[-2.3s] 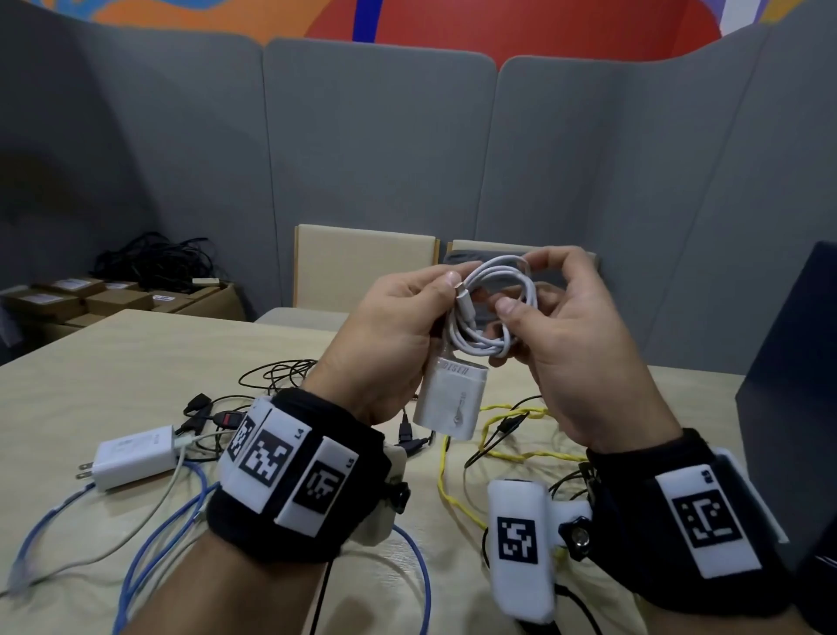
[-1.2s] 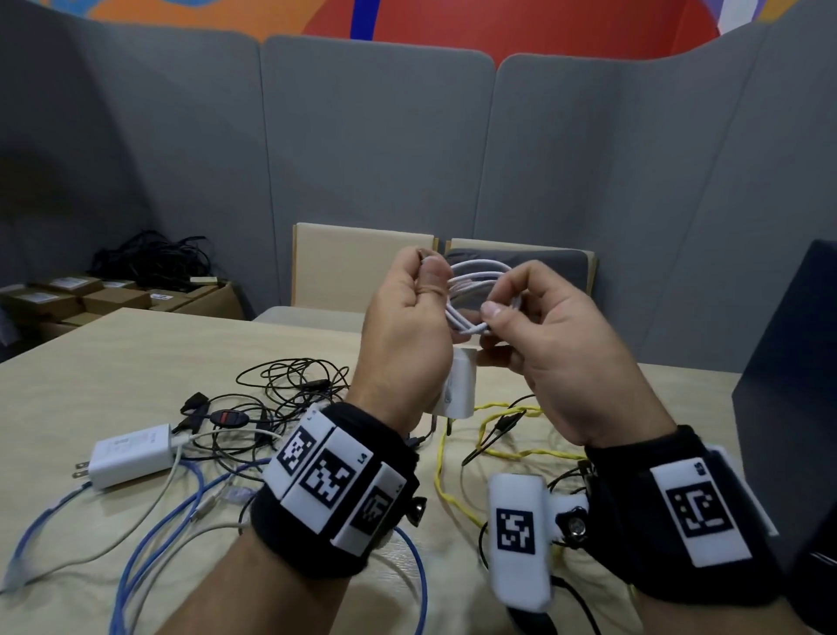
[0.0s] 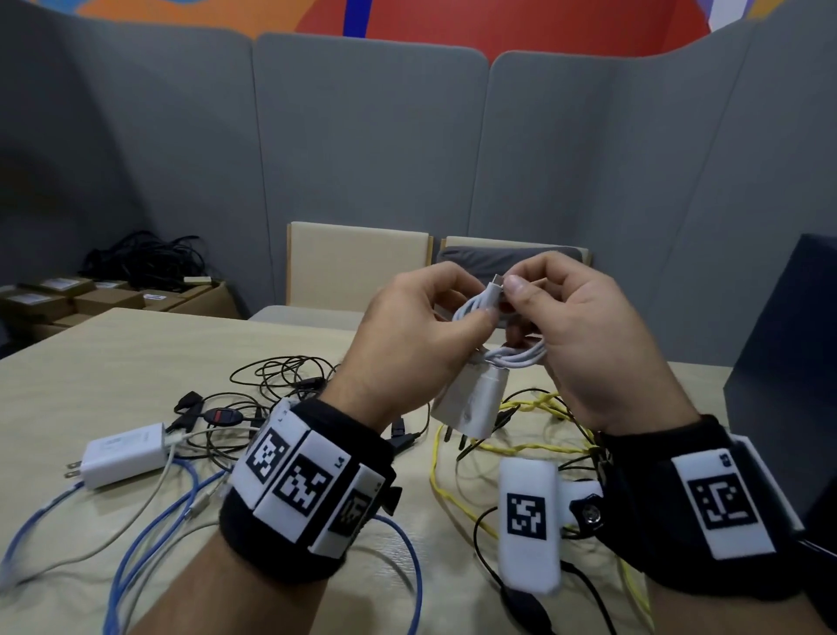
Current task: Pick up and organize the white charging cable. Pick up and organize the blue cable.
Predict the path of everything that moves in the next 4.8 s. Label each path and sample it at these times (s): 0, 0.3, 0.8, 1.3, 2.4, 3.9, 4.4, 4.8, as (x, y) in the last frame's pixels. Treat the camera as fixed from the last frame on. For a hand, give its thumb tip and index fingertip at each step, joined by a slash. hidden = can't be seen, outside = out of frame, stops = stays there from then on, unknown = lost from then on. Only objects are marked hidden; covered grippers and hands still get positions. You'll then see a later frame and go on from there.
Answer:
white charger with coiled white cable: (487, 356) (512, 397) outside outside hidden hidden outside outside
blue ethernet cable: (154, 530) (154, 530) (154, 530) (154, 530) (154, 530) (285, 579) (497, 327) (553, 323)
white charger with loose gray-white cable: (127, 456) (127, 456) (127, 456) (127, 456) (127, 456) (127, 456) outside (215, 630)
left hand: (500, 306)/(499, 304) (519, 340)/(521, 343) (656, 615)/(647, 590) outside outside (213, 518)/(142, 577) outside/(261, 541) outside
right hand: (504, 280)/(496, 294) (527, 316)/(520, 331) (656, 623)/(638, 569) outside outside outside/(315, 463) (547, 327)/(543, 408) (635, 302)/(617, 358)

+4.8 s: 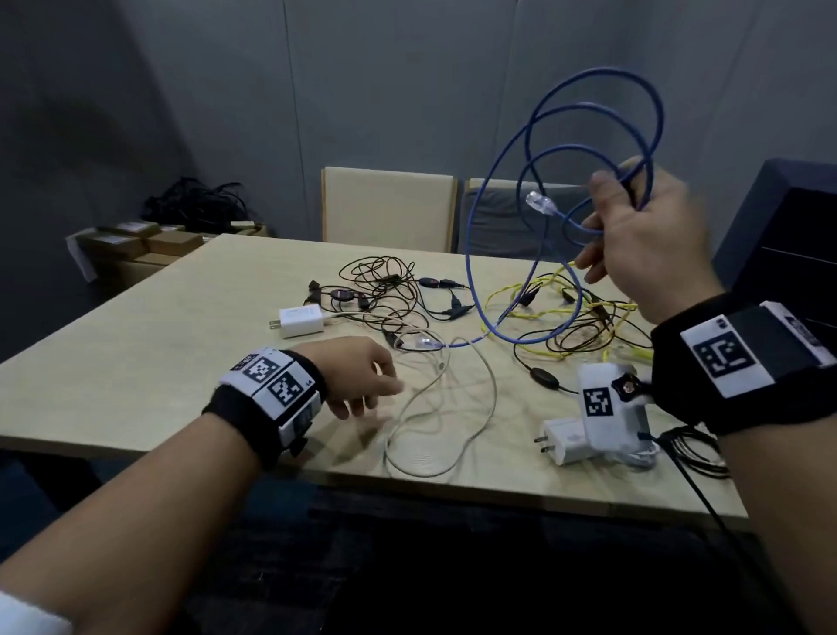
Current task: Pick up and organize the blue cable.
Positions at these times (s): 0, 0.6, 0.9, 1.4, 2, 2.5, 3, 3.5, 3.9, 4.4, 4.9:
blue ethernet cable: (569, 190) (549, 273) (622, 228) (656, 192) (700, 216) (763, 216) (710, 223) (763, 176) (603, 206) (586, 199) (556, 211)
white charger with loose gray-white cable: (392, 360) (397, 279) (355, 251) (394, 272) (482, 320) (307, 320) stops
tangled yellow and black cables: (562, 318) (562, 318) (562, 318) (562, 318) (562, 318) (590, 317) (532, 299) (518, 299) stops
left hand: (400, 390)/(393, 389) (410, 291)/(412, 291) (343, 244)/(345, 236) (382, 275)/(384, 271) (506, 285)/(496, 293) (606, 407)/(623, 368) (525, 330)/(529, 324) (593, 272)/(578, 272) (540, 265)/(521, 221) (530, 178)/(522, 202) (518, 151)/(528, 162)
right hand: (600, 167)/(593, 192) (572, 245)/(586, 264) (674, 202)/(683, 222) (697, 173)/(692, 201) (739, 194)/(731, 220) (821, 188)/(811, 213) (752, 197)/(749, 221) (800, 158)/(787, 188) (638, 189)/(628, 212) (601, 179)/(619, 176) (548, 168)/(560, 148)

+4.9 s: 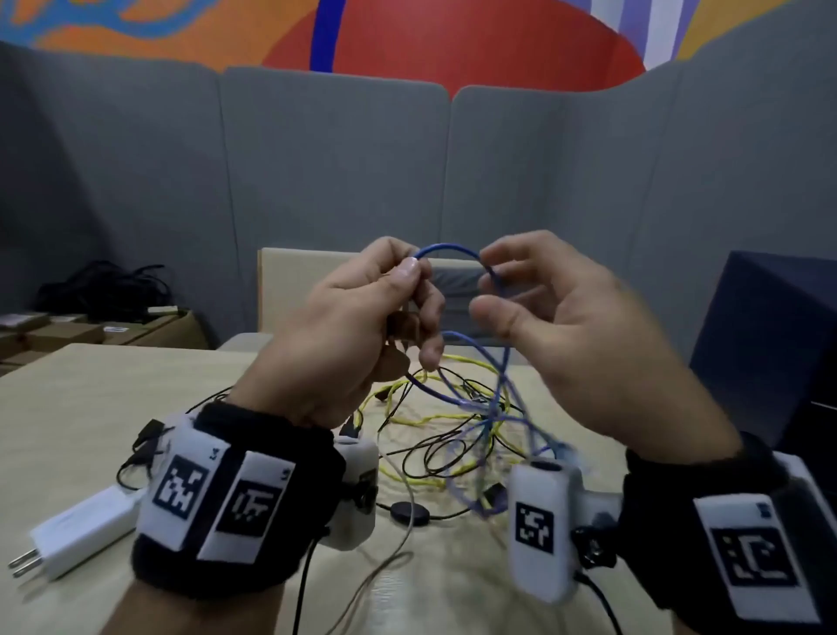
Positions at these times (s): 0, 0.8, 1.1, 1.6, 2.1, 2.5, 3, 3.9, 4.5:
blue ethernet cable: (484, 360) (490, 379) (481, 378) (509, 321) (534, 367) (484, 389) (492, 423) (516, 424) (538, 428)
left hand: (414, 264)/(428, 283) (417, 266)/(463, 272) (388, 259)/(448, 252) (320, 236)/(335, 225) (424, 285)/(467, 275) (397, 253)/(458, 247) (313, 210)/(329, 165) (372, 246)/(407, 237) (444, 294)/(479, 311)
right hand: (461, 295)/(479, 263) (499, 326)/(498, 332) (496, 329)/(505, 325) (592, 266)/(590, 298) (556, 302)/(560, 316) (482, 330)/(480, 325) (462, 354)/(464, 383) (478, 327)/(487, 354) (510, 306)/(520, 320)

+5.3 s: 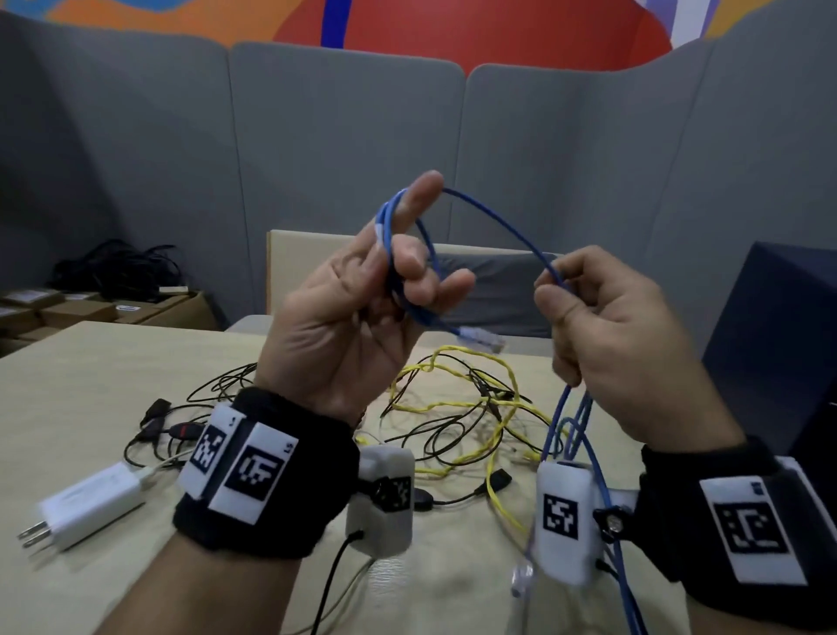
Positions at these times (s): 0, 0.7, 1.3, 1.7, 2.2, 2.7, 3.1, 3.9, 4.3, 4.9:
blue ethernet cable: (484, 281) (474, 423) (493, 420) (493, 416) (518, 351) (532, 349) (461, 374) (500, 403) (491, 365) (408, 288)
left hand: (414, 249)/(450, 208) (359, 234)/(345, 194) (444, 289)/(467, 266) (461, 319)/(487, 353) (382, 242)/(408, 252) (332, 226)/(364, 197) (372, 252)/(363, 199) (432, 325)/(438, 372) (295, 226)/(309, 238) (348, 226)/(386, 225)
right hand: (538, 287)/(537, 297) (451, 355)/(440, 357) (500, 312)/(490, 324) (521, 283)/(527, 292) (507, 370)/(515, 365) (519, 319)/(524, 324) (439, 375)/(432, 350) (463, 380)/(480, 370) (476, 381)/(500, 386) (483, 347)/(496, 321)

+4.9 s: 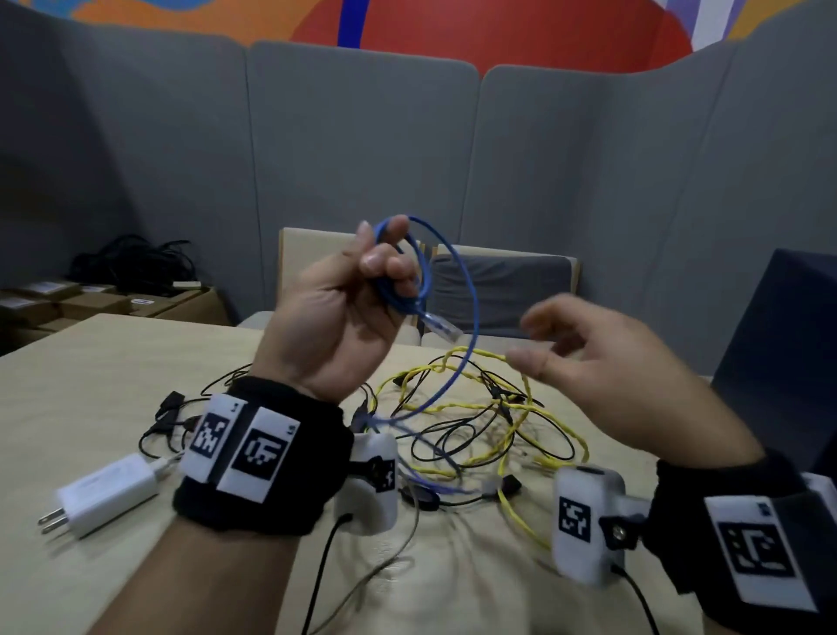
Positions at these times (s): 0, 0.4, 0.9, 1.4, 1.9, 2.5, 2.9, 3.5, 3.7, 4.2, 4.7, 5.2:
blue ethernet cable: (425, 288) (458, 302) (439, 293) (417, 302) (474, 334) (481, 320) (377, 240) (258, 253) (379, 260) (521, 306) (396, 225) (459, 291)
left hand: (367, 225)/(405, 224) (421, 254)/(446, 257) (406, 239)/(447, 231) (397, 247)/(413, 227) (463, 322)/(472, 346) (473, 314)/(514, 310) (333, 190)/(371, 170) (217, 218)/(232, 205) (353, 225)/(379, 211) (512, 315)/(550, 318) (353, 179)/(394, 160) (456, 271)/(480, 265)
right hand: (500, 349)/(512, 324) (504, 293)/(520, 271) (481, 324)/(465, 333) (447, 375)/(452, 381) (492, 314)/(500, 328) (549, 266)/(551, 319) (492, 344)/(515, 371) (502, 363)/(523, 415) (530, 367)/(522, 338) (540, 296)/(574, 207) (488, 317)/(491, 325) (526, 297)/(529, 306)

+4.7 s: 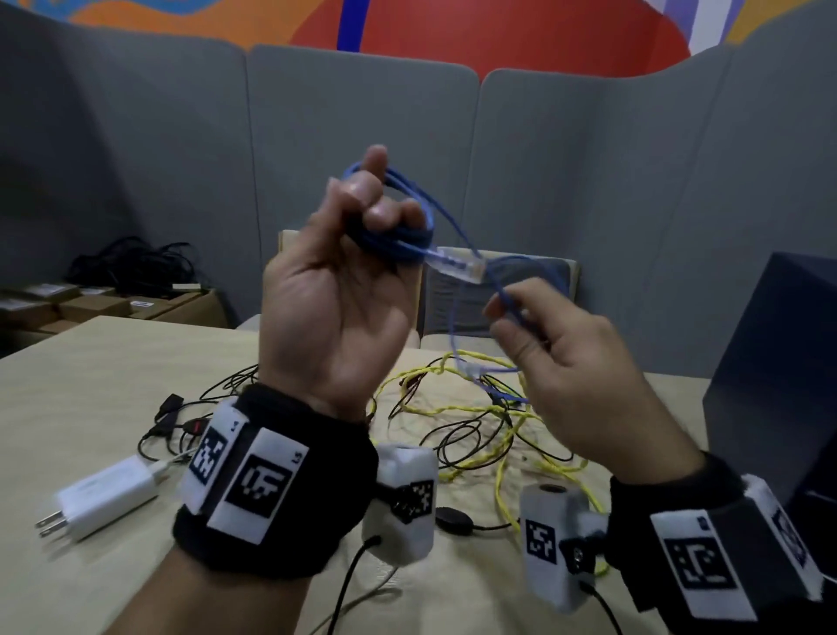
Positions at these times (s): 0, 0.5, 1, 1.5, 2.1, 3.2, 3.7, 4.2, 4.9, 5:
blue ethernet cable: (395, 229) (458, 295) (506, 328) (497, 338) (510, 324) (325, 251) (459, 304) (480, 311) (328, 257) (339, 254)
left hand: (351, 184)/(392, 165) (454, 275)/(478, 269) (506, 357)/(524, 350) (497, 308)/(516, 324) (488, 284)/(497, 250) (312, 218)/(283, 193) (460, 315)/(482, 287) (455, 269)/(457, 231) (318, 238)/(306, 203) (352, 243)/(343, 209)
right hand: (486, 321)/(489, 328) (524, 300)/(527, 310) (530, 279)/(516, 293) (517, 286)/(499, 306) (542, 272)/(519, 284) (443, 406)/(427, 391) (497, 316)/(480, 330) (547, 291)/(536, 307) (432, 413)/(403, 361) (433, 409)/(403, 359)

